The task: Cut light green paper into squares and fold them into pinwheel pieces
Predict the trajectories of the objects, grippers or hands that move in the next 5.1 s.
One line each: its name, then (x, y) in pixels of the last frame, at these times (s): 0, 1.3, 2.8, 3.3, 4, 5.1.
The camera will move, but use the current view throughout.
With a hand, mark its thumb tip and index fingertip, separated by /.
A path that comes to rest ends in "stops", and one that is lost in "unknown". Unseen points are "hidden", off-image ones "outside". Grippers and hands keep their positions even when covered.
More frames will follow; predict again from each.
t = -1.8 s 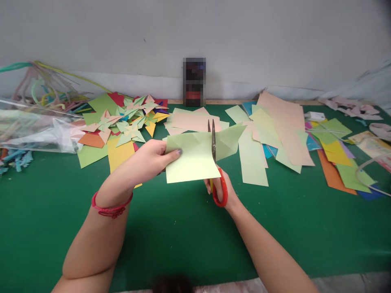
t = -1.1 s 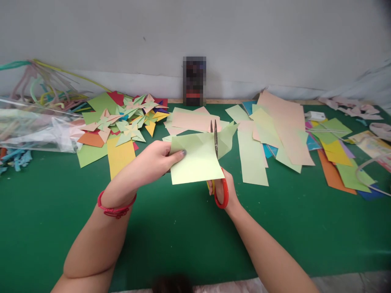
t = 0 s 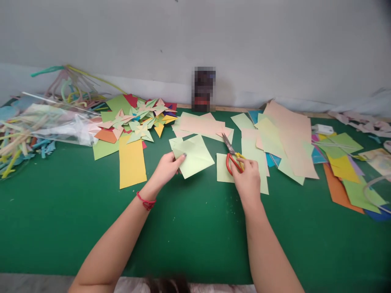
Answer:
red and yellow handled scissors: (233, 155) (238, 156) (233, 153) (229, 152) (219, 168) (218, 167)
creased light green paper: (194, 155) (209, 155) (205, 161) (197, 130) (181, 98) (213, 128)
left hand: (187, 156)/(185, 162) (185, 165)/(186, 162) (181, 170)/(193, 161) (176, 136)/(170, 146) (162, 114)/(161, 127) (188, 131)/(178, 146)
right hand: (232, 163)/(236, 159) (223, 162)/(224, 172) (235, 166)/(241, 162) (224, 163)/(225, 157) (216, 169)/(212, 178) (214, 167)/(212, 179)

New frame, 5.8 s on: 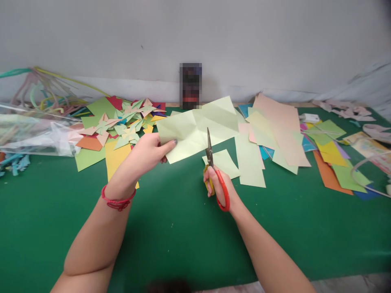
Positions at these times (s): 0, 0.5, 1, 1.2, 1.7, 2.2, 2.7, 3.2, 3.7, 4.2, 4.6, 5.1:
creased light green paper: (199, 129) (200, 127) (199, 128) (199, 128) (199, 128) (199, 128) (199, 128) (199, 128) (196, 129) (199, 126) (201, 135) (202, 137)
left hand: (175, 144)/(167, 155) (176, 141)/(162, 155) (175, 142)/(162, 154) (174, 141)/(161, 154) (174, 141)/(163, 153) (174, 141)/(163, 153) (174, 142)/(163, 153) (174, 142)/(163, 154) (173, 141)/(162, 153) (172, 140)/(160, 151) (178, 148)/(164, 158) (177, 149)/(164, 160)
right hand: (208, 167)/(207, 180) (207, 169)/(207, 181) (206, 169)/(206, 182) (207, 169)/(207, 182) (207, 169)/(207, 182) (206, 169)/(206, 181) (207, 169)/(207, 181) (206, 170)/(210, 183) (204, 172)/(216, 183) (206, 172)/(203, 172) (209, 172)/(201, 174) (206, 170)/(205, 179)

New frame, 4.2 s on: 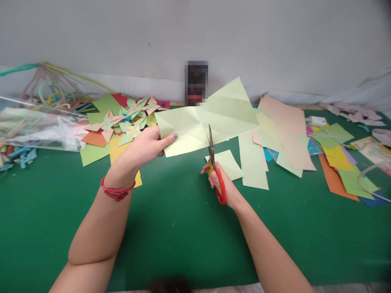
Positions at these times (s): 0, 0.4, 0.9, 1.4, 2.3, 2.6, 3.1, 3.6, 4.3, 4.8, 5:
red and yellow handled scissors: (213, 163) (214, 165) (215, 166) (215, 166) (215, 166) (211, 165) (210, 164) (211, 166) (213, 170) stops
creased light green paper: (203, 125) (205, 134) (206, 136) (205, 135) (200, 135) (196, 138) (197, 139) (199, 144) (198, 151) (199, 155) (198, 155)
left hand: (176, 138)/(164, 149) (182, 146)/(168, 156) (181, 147)/(167, 158) (181, 147)/(166, 156) (181, 147)/(170, 155) (178, 143)/(170, 152) (177, 135)/(179, 143) (180, 139)/(177, 148) (183, 147)/(171, 158) (186, 150)/(173, 161) (185, 150)/(171, 162)
right hand: (209, 171)/(205, 171) (211, 172)/(204, 173) (209, 170)/(207, 178) (208, 171)/(211, 181) (206, 172)/(215, 180) (202, 173)/(211, 178) (206, 170)/(207, 175) (208, 172)/(203, 178) (211, 174)/(201, 176) (211, 171)/(204, 183) (213, 172)/(203, 183)

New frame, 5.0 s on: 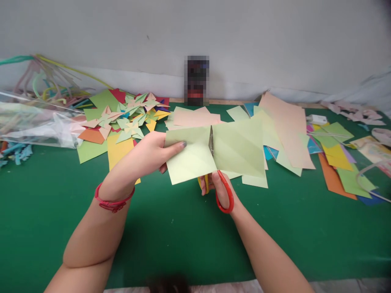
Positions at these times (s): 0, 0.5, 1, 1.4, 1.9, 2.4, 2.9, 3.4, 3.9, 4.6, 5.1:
red and yellow handled scissors: (213, 171) (213, 171) (211, 169) (214, 168) (225, 164) (232, 171) (218, 168) (215, 165) (213, 170) stops
creased light green paper: (198, 153) (196, 153) (194, 152) (187, 128) (174, 131) (176, 132) (186, 142) (188, 142) (193, 153) stops
left hand: (185, 148)/(171, 160) (183, 148)/(169, 160) (183, 146)/(169, 158) (171, 125)/(159, 141) (163, 127)/(153, 145) (164, 129)/(152, 148) (176, 137)/(167, 148) (178, 136)/(175, 146) (187, 145)/(185, 155) (188, 147)/(181, 158) (189, 147)/(183, 158)
right hand: (213, 171)/(202, 181) (214, 171)/(203, 181) (217, 171)/(201, 182) (233, 160)/(207, 188) (237, 157)/(223, 185) (245, 169)/(230, 197) (221, 168)/(216, 189) (215, 169)/(211, 185) (209, 171)/(206, 184) stops

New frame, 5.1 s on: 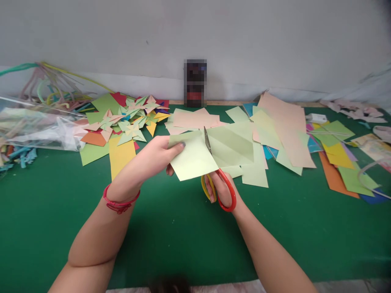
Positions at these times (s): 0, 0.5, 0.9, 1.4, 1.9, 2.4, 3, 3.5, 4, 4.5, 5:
red and yellow handled scissors: (213, 171) (213, 170) (212, 170) (214, 173) (215, 173) (216, 171) (220, 161) (230, 157) (249, 152) (245, 151) (256, 152)
creased light green paper: (193, 155) (193, 153) (192, 153) (194, 156) (195, 156) (193, 156) (190, 155) (183, 137) (218, 135) (220, 138) (220, 138)
creased light green paper: (232, 171) (232, 171) (232, 171) (232, 171) (232, 171) (232, 171) (232, 171) (232, 171) (232, 171) (229, 168) (205, 171)
left hand: (187, 147)/(182, 159) (187, 145)/(185, 156) (186, 147)/(182, 158) (188, 150)/(183, 159) (187, 150)/(185, 160) (185, 149)/(180, 159) (184, 147)/(182, 157) (178, 133)/(177, 136) (211, 132)/(209, 126) (216, 161)/(212, 159) (186, 163)/(183, 162)
right hand: (209, 171)/(208, 186) (209, 169)/(209, 184) (208, 170)/(204, 184) (209, 169)/(206, 188) (208, 171)/(209, 188) (209, 170)/(214, 186) (218, 161)/(217, 180) (238, 153)/(233, 178) (257, 149)/(247, 169) (254, 149)/(244, 171) (239, 154)/(234, 159)

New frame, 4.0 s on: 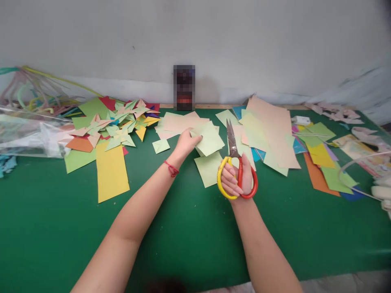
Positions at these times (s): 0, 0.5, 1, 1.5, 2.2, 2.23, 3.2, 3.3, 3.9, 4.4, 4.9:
red and yellow handled scissors: (235, 156) (231, 155) (241, 157) (216, 162) (209, 166) (210, 165) (221, 161) (220, 160) (215, 157) (212, 160) (213, 161)
creased light green paper: (210, 168) (211, 173) (187, 171) (185, 170) (186, 171) (186, 168) (186, 175) (186, 174) (183, 168) (181, 169) (181, 174)
left hand: (200, 137)/(198, 130) (206, 165)/(202, 163) (174, 168)/(173, 167) (169, 167)/(166, 166) (169, 169)/(170, 170) (169, 169)/(170, 171) (181, 185)/(185, 170) (181, 185)/(185, 169) (179, 174)/(180, 162) (173, 172)/(175, 164) (166, 170)/(171, 157)
right hand: (243, 153)/(234, 173) (240, 154)/(231, 175) (224, 159)/(221, 164) (204, 166)/(208, 170) (200, 173)/(205, 174) (200, 172)/(206, 172) (204, 166)/(206, 168) (204, 166)/(206, 167) (197, 168)/(202, 166) (197, 170)/(203, 169) (204, 166)/(211, 169)

